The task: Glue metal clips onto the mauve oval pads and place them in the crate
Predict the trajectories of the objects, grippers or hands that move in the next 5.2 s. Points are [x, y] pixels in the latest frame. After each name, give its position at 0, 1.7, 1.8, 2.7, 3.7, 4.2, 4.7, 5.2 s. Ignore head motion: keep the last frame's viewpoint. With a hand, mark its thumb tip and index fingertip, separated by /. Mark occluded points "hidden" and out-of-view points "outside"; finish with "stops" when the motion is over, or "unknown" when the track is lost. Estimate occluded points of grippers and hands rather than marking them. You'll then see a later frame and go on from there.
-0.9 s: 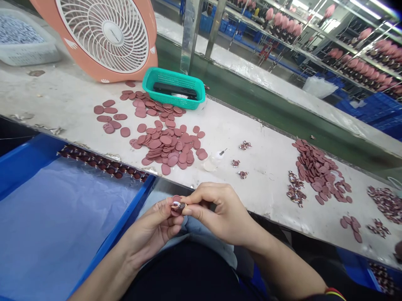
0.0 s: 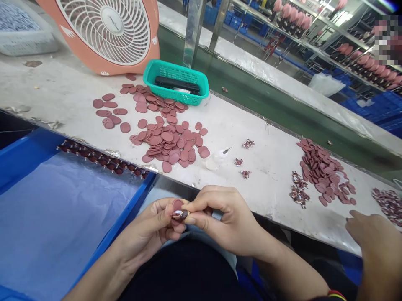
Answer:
mauve oval pad with metal clip: [179, 212] hidden hidden [114, 175] hidden hidden hidden hidden
translucent glue bottle: [216, 160] [216, 160] [216, 160] [216, 160] [205, 190] [202, 202] [256, 205] [233, 226]
mauve oval pad: hidden hidden hidden hidden [180, 199] [183, 253] [167, 199] [171, 204]
right hand: [184, 219]/[181, 217] [260, 104]/[264, 96] [259, 92]/[263, 87] [243, 143]/[241, 141] [181, 209]/[191, 190] [193, 226]/[194, 195] [251, 221]/[236, 189] [226, 253]/[220, 207]

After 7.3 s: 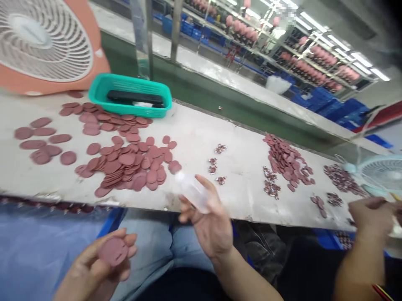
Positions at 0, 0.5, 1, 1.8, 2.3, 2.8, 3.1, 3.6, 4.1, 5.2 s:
translucent glue bottle: [194, 192] [188, 178] stops
mauve oval pad: [114, 252] [128, 248] [143, 243] [156, 251] [156, 250] [157, 248] [153, 246] [150, 269] [152, 249] [147, 248]
small metal clip: [220, 180] [220, 180] [223, 188] [167, 238] [166, 245] [163, 248] [159, 249] [161, 284] [160, 255] [155, 255]
right hand: [206, 200]/[193, 182] [205, 182]/[217, 168] [224, 186]/[217, 183] [166, 253]/[161, 243] [168, 254]/[161, 249] [167, 254]/[159, 254] [162, 255]/[155, 254] [168, 284]/[155, 280] [164, 257]/[156, 258] [158, 256]/[150, 256]

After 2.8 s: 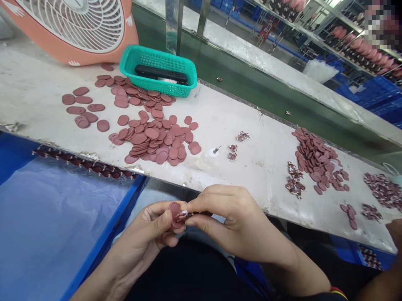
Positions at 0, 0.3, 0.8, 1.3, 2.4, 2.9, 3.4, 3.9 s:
mauve oval pad: [177, 214] [173, 212] [173, 229] [173, 214] [168, 212] [160, 213] [156, 210] [163, 193]
small metal clip: [183, 215] [180, 214] [183, 243] [181, 220] [175, 219] [165, 213] [160, 207] [164, 200]
left hand: [176, 207]/[183, 214] [175, 209]/[181, 211] [177, 233]/[182, 225] [178, 214]/[181, 208] [173, 213]/[178, 207] [155, 213]/[167, 205] [150, 206]/[160, 207] [148, 199]/[162, 196]
right hand: [187, 220]/[180, 219] [183, 220]/[177, 218] [189, 244]/[179, 238] [184, 222]/[178, 221] [178, 221]/[171, 219] [162, 240]/[157, 203] [164, 218]/[157, 202] [168, 206]/[160, 200]

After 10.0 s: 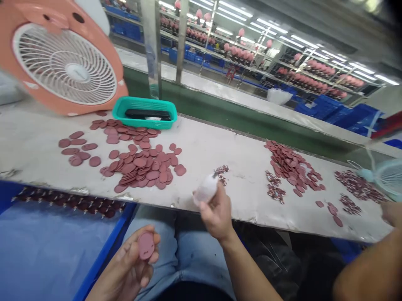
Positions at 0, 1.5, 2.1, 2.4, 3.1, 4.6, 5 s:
translucent glue bottle: [206, 190] [208, 247] [205, 245] [207, 243] [210, 240] [191, 181] [191, 181]
mauve oval pad: [146, 245] [151, 241] [152, 240] [151, 240] [150, 240] [151, 238] [163, 245]
small metal clip: hidden hidden hidden hidden hidden [226, 199] [200, 223]
left hand: [146, 237]/[153, 227] [150, 241]/[155, 229] [150, 240]/[155, 228] [149, 239]/[155, 227] [151, 238]/[155, 227] [153, 233]/[151, 220] [166, 237]/[165, 230]
right hand: [200, 200]/[199, 189] [206, 263]/[204, 228] [203, 258]/[200, 228] unknown

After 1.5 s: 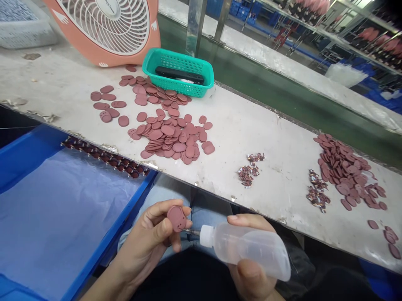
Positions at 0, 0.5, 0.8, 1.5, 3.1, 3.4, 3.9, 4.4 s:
translucent glue bottle: [247, 247] [242, 244] [244, 242] [246, 237] [222, 160] stops
mauve oval pad: [177, 218] [177, 217] [176, 216] [176, 216] [174, 212] [187, 223] [189, 237] [190, 236]
small metal clip: hidden hidden hidden hidden [257, 189] [234, 214] [200, 234] [197, 238]
left hand: [176, 219]/[179, 204] [176, 218]/[179, 203] [176, 217]/[179, 203] [178, 217]/[179, 202] [177, 208]/[174, 193] [192, 217]/[188, 207] [192, 229]/[195, 220] [192, 230]/[195, 220]
right hand: [242, 265]/[237, 220] [238, 257]/[232, 219] unknown

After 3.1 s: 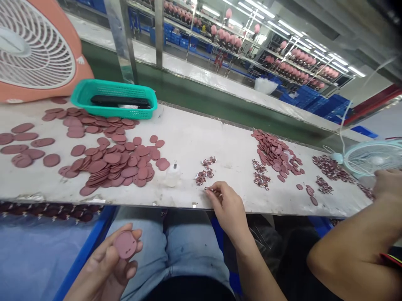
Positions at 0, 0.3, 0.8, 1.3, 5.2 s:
mauve oval pad: [125, 245] [139, 251] [137, 266] [140, 265] [162, 239]
small metal clip: [212, 191] [181, 223] [148, 257] [145, 262] [169, 246]
left hand: [125, 240]/[126, 224] [141, 243]/[143, 233] [135, 256]/[148, 244] [138, 256]/[149, 245] [161, 237]/[162, 232]
right hand: [207, 191]/[208, 191] [178, 230]/[169, 217] [150, 266]/[148, 257] [148, 269]/[145, 267] [164, 257]/[162, 252]

